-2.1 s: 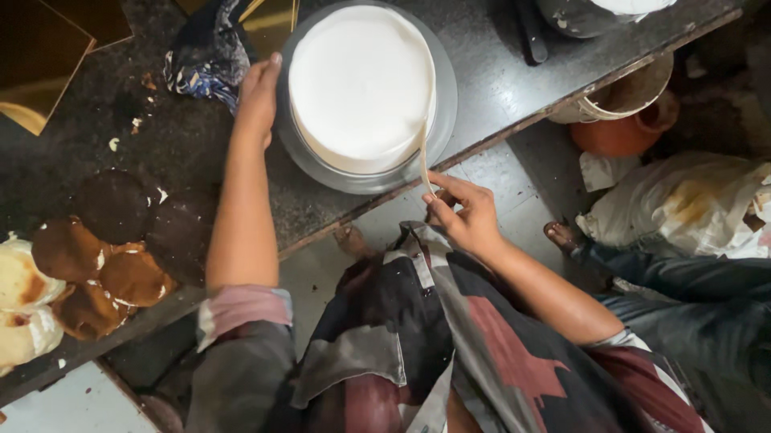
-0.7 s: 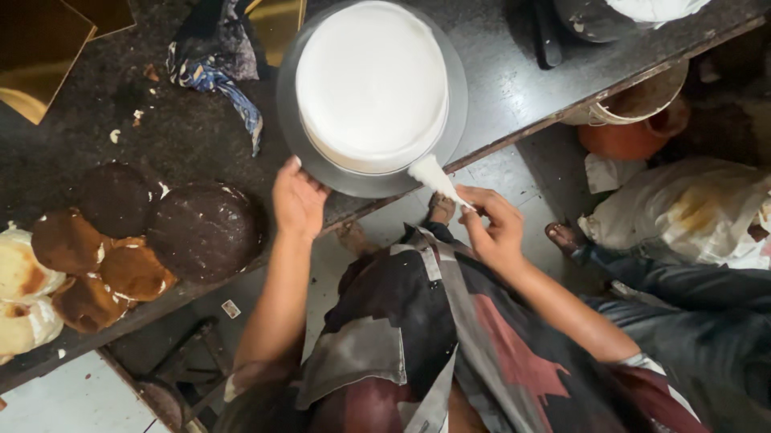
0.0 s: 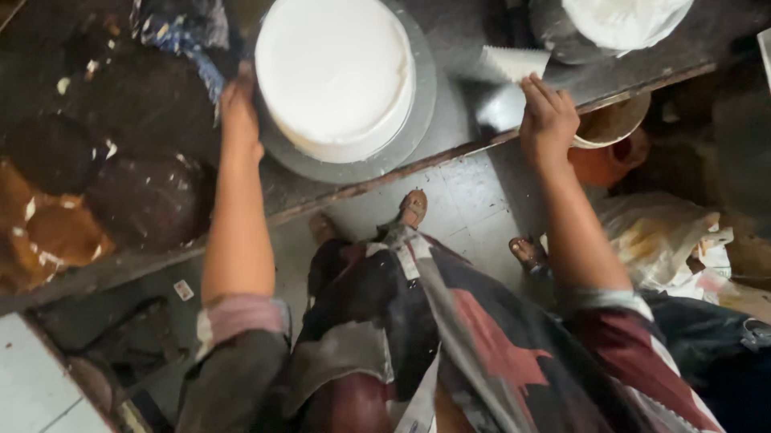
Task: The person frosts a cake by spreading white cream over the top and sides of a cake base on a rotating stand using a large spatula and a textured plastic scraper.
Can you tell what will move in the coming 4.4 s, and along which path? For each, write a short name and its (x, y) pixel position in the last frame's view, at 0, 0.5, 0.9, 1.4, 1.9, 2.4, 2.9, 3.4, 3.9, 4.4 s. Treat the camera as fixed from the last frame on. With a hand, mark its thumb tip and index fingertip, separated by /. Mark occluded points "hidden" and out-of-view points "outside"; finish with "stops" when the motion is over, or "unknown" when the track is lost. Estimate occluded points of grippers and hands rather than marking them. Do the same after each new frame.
white frosted cake: (334, 75) (359, 66) (356, 63) (346, 75) (352, 74) (344, 66) (350, 69) (364, 68) (351, 66) (352, 74)
round grey cake turntable: (343, 91) (361, 85) (352, 80) (346, 87) (353, 83) (347, 80) (354, 83) (358, 80) (349, 79) (350, 86)
white serrated triangular scraper: (516, 64) (462, 80) (417, 123) (408, 143) (410, 142) (547, 38) (510, 58) (427, 111) (408, 131) (418, 134)
left hand: (244, 66)/(263, 78) (270, 32)/(288, 44) (368, 190)/(357, 185) (372, 199)/(372, 198) (295, 159)/(309, 156) (288, 135)/(303, 130) (258, 60)/(274, 60) (362, 176)/(361, 175) (332, 155)/(336, 153) (382, 215)/(383, 199)
right hand: (537, 97)/(531, 79) (481, 114)/(484, 94) (425, 157)/(425, 136) (418, 179)/(416, 159) (420, 182)/(419, 160) (559, 91)/(554, 73) (531, 89)/(530, 74) (430, 148)/(434, 125) (412, 169)/(414, 148) (422, 173)/(424, 152)

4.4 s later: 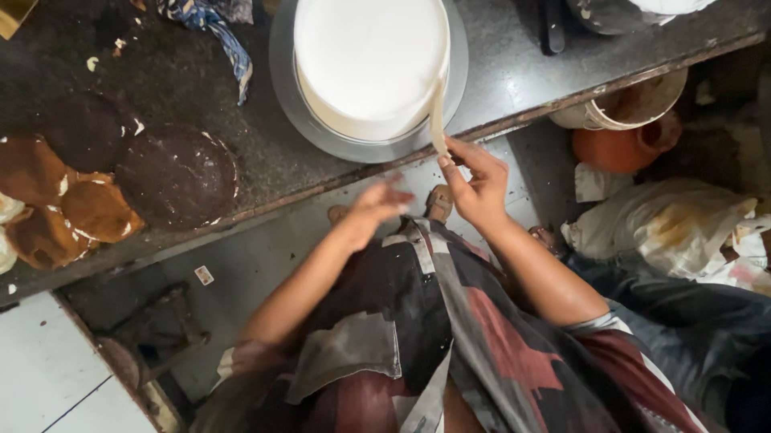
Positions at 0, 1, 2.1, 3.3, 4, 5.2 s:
white frosted cake: (371, 58) (373, 56) (360, 52) (359, 50) (384, 28) (396, 26)
round grey cake turntable: (369, 70) (374, 75) (362, 64) (362, 64) (380, 47) (390, 45)
white serrated triangular scraper: (438, 118) (573, 31) (427, 110) (429, 115) outside (487, 9)
long metal spatula with black handle: (553, 19) (553, 19) (553, 19) (553, 19) hidden outside
left hand: (397, 203)/(399, 186) (286, 124)/(288, 113) (264, 75)/(277, 72) (358, 163)/(352, 150) (343, 136)/(349, 136) (313, 122)/(315, 114)
right hand: (442, 158)/(444, 137) (579, 82)/(580, 47) (426, 149)/(430, 124) (435, 156)/(439, 135) (578, 36)/(574, 8) (601, 68)/(640, 9)

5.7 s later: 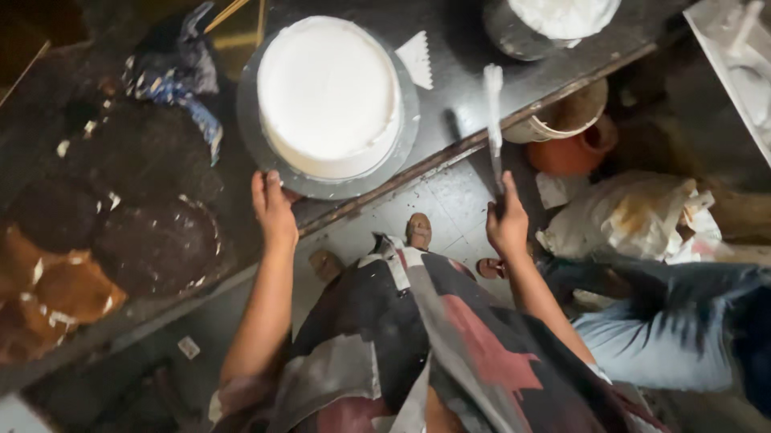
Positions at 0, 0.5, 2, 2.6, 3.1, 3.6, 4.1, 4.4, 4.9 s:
white frosted cake: (330, 95) (330, 95) (330, 95) (330, 95) (330, 95) (330, 95) (330, 95) (286, 91) (287, 93)
round grey cake turntable: (328, 111) (328, 111) (328, 111) (328, 111) (328, 111) (328, 111) (328, 111) (286, 104) (289, 106)
long metal spatula with black handle: (494, 108) (548, 33) (634, 48) (552, 103) (160, 147) (203, 206) (376, 87) (406, 93) (381, 98)
blue patterned cloth: (175, 79) (175, 79) (208, 129) (226, 184) (218, 202) (144, 176) (140, 114) stops
left hand: (268, 176)/(264, 167) (224, 138)/(212, 127) (236, 180)/(224, 168) (230, 191)/(217, 184) (199, 194)/(180, 165) (145, 155)/(105, 150) (165, 122)/(186, 137) (275, 175)/(258, 164) (280, 176)/(263, 165)
right hand: (496, 202)/(508, 167) (525, 123)/(523, 112) (572, 107)/(574, 101) (530, 148)/(526, 157) (291, 217)/(290, 185) (294, 229)/(290, 215) (391, 188)/(375, 141) (439, 161)/(430, 120) (415, 152)/(409, 121)

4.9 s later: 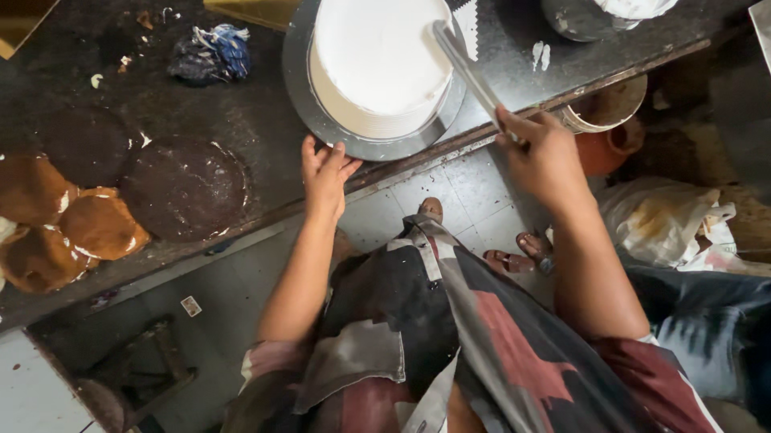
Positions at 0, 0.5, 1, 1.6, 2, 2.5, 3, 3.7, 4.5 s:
white frosted cake: (381, 58) (416, 63) (416, 63) (416, 63) (416, 63) (416, 63) (416, 63) (395, 56) (394, 54)
round grey cake turntable: (375, 72) (405, 79) (405, 79) (405, 79) (405, 79) (405, 79) (405, 79) (389, 68) (388, 68)
long metal spatula with black handle: (471, 78) (464, 59) (571, 188) (563, 69) (568, 73) (555, 60) (646, 128) (522, 24) (386, 69)
left hand: (338, 145)/(319, 131) (452, 185)/(446, 156) (509, 208)/(491, 195) (478, 167)/(456, 161) (483, 174)/(459, 169) (492, 164)/(488, 191) (503, 201)/(484, 190) (396, 168)/(398, 170) (384, 165)/(383, 167)
right hand: (498, 140)/(498, 107) (456, 111)/(456, 118) (715, 49)/(731, 35) (544, 149)/(537, 108) (600, 169)/(592, 87) (558, 146)/(535, 136) (748, 51)/(756, 33) (541, 96)/(544, 80) (451, 119)/(441, 123)

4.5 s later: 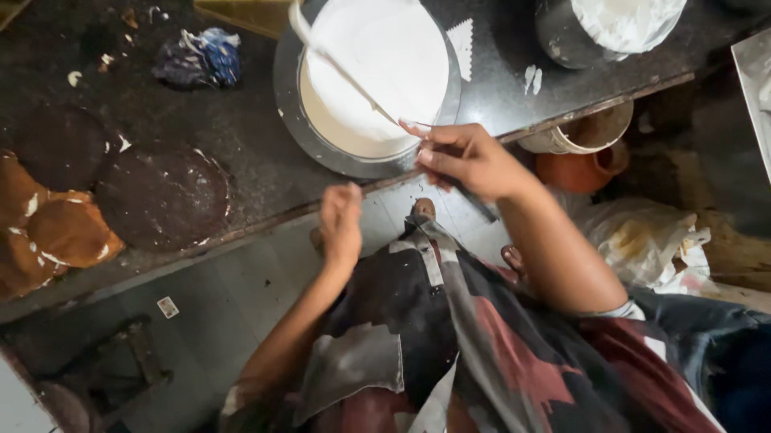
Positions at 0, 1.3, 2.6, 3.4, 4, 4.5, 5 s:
white frosted cake: (373, 75) (359, 71) (362, 75) (349, 72) (349, 73) (361, 65) (361, 65)
round grey cake turntable: (367, 88) (356, 84) (360, 91) (349, 86) (348, 87) (361, 82) (361, 82)
long metal spatula with black handle: (361, 91) (493, 41) (598, 210) (475, 40) (401, 54) (536, 160) (494, 68)
left hand: (358, 185)/(357, 186) (337, 174)/(346, 176) (483, 238)/(468, 222) (333, 168)/(337, 174) (315, 163)/(315, 158) (472, 222)/(466, 207) (434, 178)/(424, 197)
right hand: (426, 149)/(415, 151) (508, 113)/(516, 105) (604, 136)/(608, 116) (485, 108)/(493, 92) (433, 116)/(436, 110) (512, 144)/(506, 137) (536, 122)/(538, 100)

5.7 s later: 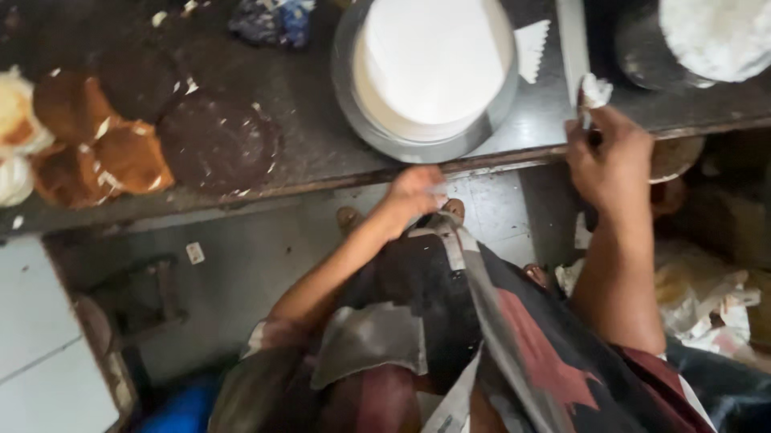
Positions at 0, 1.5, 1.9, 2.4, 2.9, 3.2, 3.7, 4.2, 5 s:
white frosted cake: (430, 64) (426, 50) (426, 50) (442, 51) (439, 57) (438, 56) (445, 57) (445, 57) (436, 45)
long metal spatula with black handle: (573, 54) (643, 172) (552, 77) (582, 42) (535, 43) (494, 48) (526, 112) (542, 78) (560, 37)
left hand: (430, 188)/(432, 171) (513, 210)/(509, 195) (470, 173)/(460, 185) (411, 168)/(414, 170) (366, 135)/(348, 113) (373, 141)/(354, 119) (483, 186)/(484, 197) (461, 183)/(462, 184) (391, 141)/(402, 134)
right hand: (568, 121)/(580, 110) (602, 157)/(602, 149) (662, 131)/(670, 107) (570, 132)/(590, 111) (539, 130)/(553, 108) (511, 137)/(523, 114) (505, 150)/(502, 146) (646, 125)/(638, 98) (561, 125)/(574, 115)

